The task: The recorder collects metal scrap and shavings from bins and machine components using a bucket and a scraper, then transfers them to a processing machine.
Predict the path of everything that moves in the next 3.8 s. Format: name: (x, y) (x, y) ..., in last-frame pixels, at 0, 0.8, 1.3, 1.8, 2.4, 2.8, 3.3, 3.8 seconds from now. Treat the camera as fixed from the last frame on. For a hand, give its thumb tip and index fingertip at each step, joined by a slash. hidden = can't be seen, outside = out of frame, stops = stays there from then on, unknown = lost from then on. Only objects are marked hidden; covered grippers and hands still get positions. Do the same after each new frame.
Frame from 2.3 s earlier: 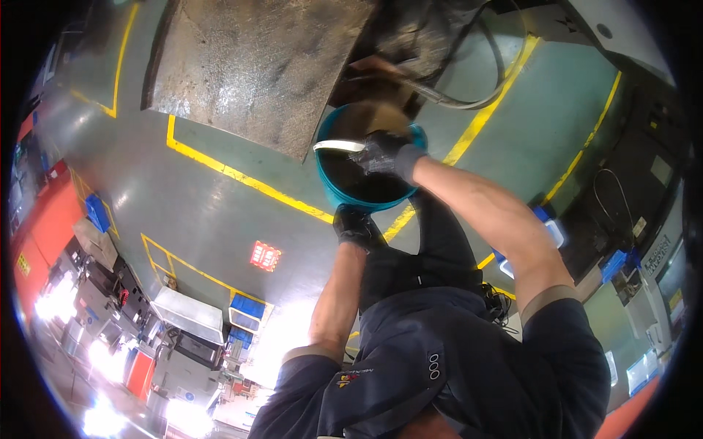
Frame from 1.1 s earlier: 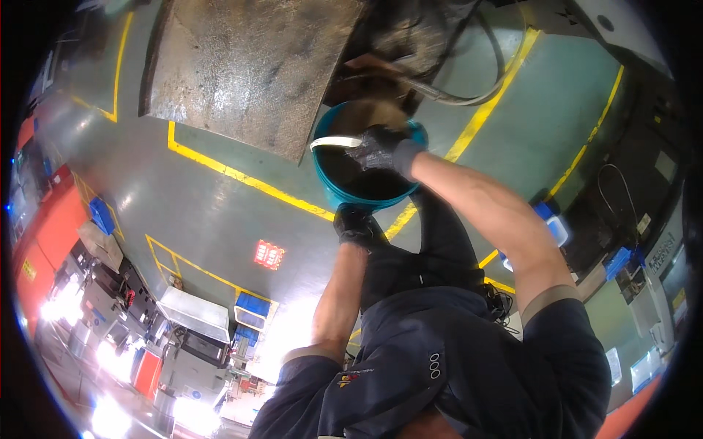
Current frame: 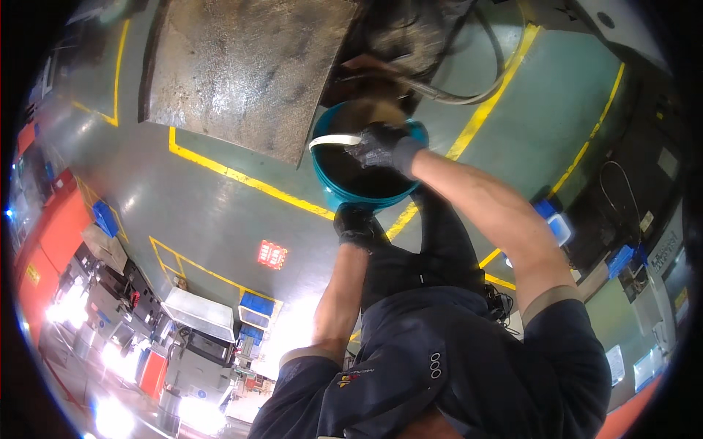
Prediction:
teal bucket with white handle: (366, 158) (370, 157) (369, 158) (373, 158) (365, 166) (355, 176) (346, 183) (352, 169)
left hand: (350, 195)/(363, 190) (349, 198)/(359, 194) (347, 199)/(359, 194) (352, 199)/(361, 194) (359, 198)/(352, 191) (346, 200)/(346, 192) (334, 213)/(341, 205) (354, 204)/(355, 195)
right hand: (353, 148)/(359, 145) (357, 146)/(359, 143) (355, 145)/(359, 142) (357, 156)/(357, 148) (352, 192)/(353, 184) (357, 208)/(349, 199) (366, 200)/(360, 192) (363, 179)/(357, 171)

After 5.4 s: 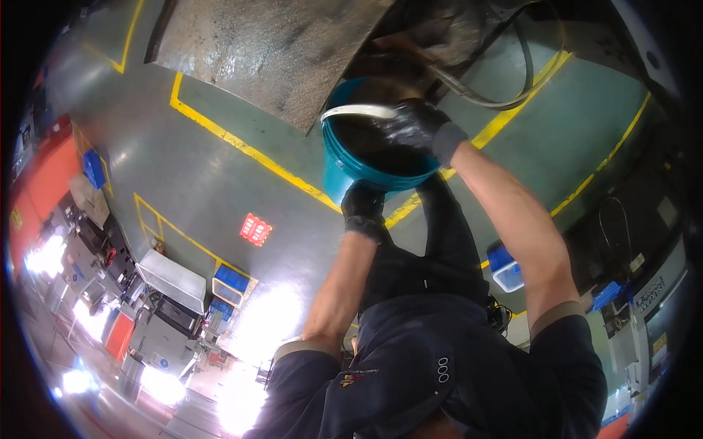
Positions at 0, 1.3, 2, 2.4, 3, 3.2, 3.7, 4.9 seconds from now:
teal bucket with white handle: (378, 143) (374, 145) (374, 228) (404, 314) (402, 339) (405, 352) (424, 348) (504, 359)
left hand: (357, 178)/(369, 173) (360, 191)/(355, 175) (325, 215)/(327, 210) (307, 230)/(317, 235) (401, 234)/(398, 232) (490, 236)/(488, 232) (559, 306)/(560, 305) (561, 316)/(564, 309)
right hand: (385, 130)/(387, 117) (354, 182)/(356, 172) (369, 280)/(368, 271) (400, 322)/(401, 318) (397, 344)/(396, 343) (398, 361)/(397, 360) (417, 357)/(417, 353) (494, 369)/(494, 367)

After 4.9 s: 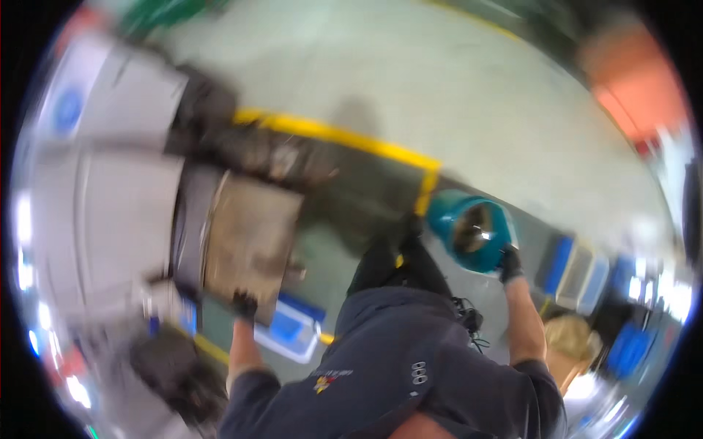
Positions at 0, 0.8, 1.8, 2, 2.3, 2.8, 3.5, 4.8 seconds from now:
teal bucket with white handle: (470, 230) (440, 368) (395, 427) (415, 425) outside outside (596, 413) (595, 375)
left hand: (255, 301)/(251, 296) (416, 171)/(405, 179) (584, 336)/(581, 338) (601, 366)/(600, 365) (592, 388)/(588, 388) (580, 385)/(575, 387) (592, 388)/(591, 389) (576, 376)/(576, 377)
right hand: (505, 243)/(500, 246) (443, 374)/(441, 371) (387, 437)/(386, 431) (403, 438)/(403, 433) outside outside (601, 430)/(601, 428) (604, 384)/(604, 382)

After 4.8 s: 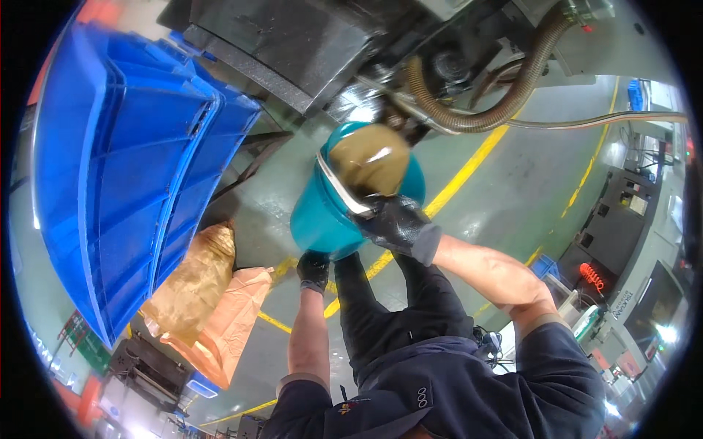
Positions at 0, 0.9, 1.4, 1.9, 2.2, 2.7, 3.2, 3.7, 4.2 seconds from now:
teal bucket with white handle: (357, 189) (357, 189) (356, 193) (360, 193) (357, 194) (356, 195) (364, 192) (362, 192) (375, 184)
left hand: (310, 252)/(314, 254) (312, 257)/(318, 253) (314, 258)/(320, 254) (314, 259)/(321, 253) (313, 260)/(320, 254) (313, 263)/(320, 255) (319, 260)/(328, 251) (321, 262)/(329, 252) (325, 258)/(328, 259)
right hand: (360, 222)/(357, 211) (363, 208)/(362, 196) (362, 201)/(362, 196) (367, 195)/(363, 195) (371, 178)/(360, 177) (351, 201)/(351, 194) (355, 200)/(358, 195) (354, 196)/(358, 189) (358, 187)/(359, 181)

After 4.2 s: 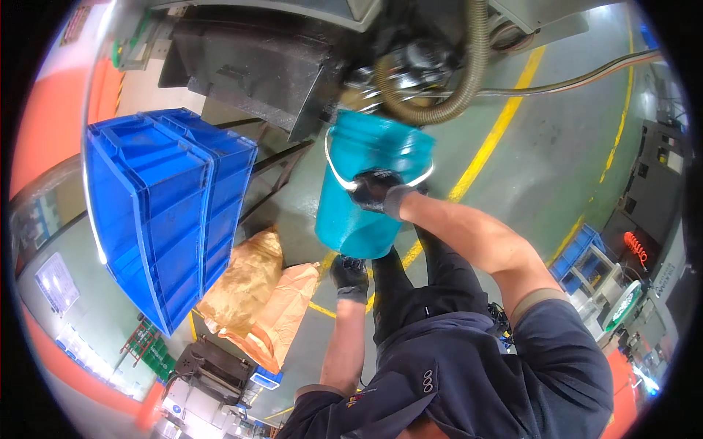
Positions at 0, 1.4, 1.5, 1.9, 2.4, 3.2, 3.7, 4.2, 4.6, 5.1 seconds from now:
teal bucket with white handle: (371, 184) (367, 201) (387, 217) (447, 405) (454, 398) (358, 387) (384, 398) (424, 421) (445, 425) (468, 422)
left hand: (340, 253)/(343, 254) (340, 238)/(345, 231) (333, 242)/(333, 232) (379, 258)/(381, 259) (436, 305)/(434, 304) (505, 385)/(503, 383) (489, 380)/(487, 378) (498, 407)/(497, 405) (508, 406)/(507, 405) (523, 390)/(524, 388)
right hand: (350, 192)/(355, 185) (353, 260)/(356, 249) (391, 316)/(393, 302) (457, 425)/(454, 422) (449, 397)/(449, 394) (352, 399)/(349, 393) (377, 405)/(379, 401) (425, 426)/(425, 422) (449, 430)/(449, 427) (461, 431)/(460, 427)

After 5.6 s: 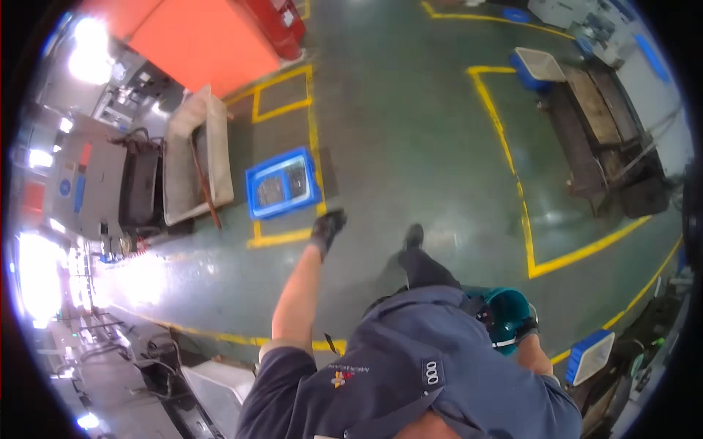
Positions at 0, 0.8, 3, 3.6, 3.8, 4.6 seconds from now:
teal bucket with white handle: (500, 317) (468, 118) outside outside outside outside
left hand: (337, 212)/(342, 209) (294, 66)/(298, 67) outside outside outside outside
right hand: (530, 314)/(521, 311) (501, 117)/(496, 120) outside outside outside outside

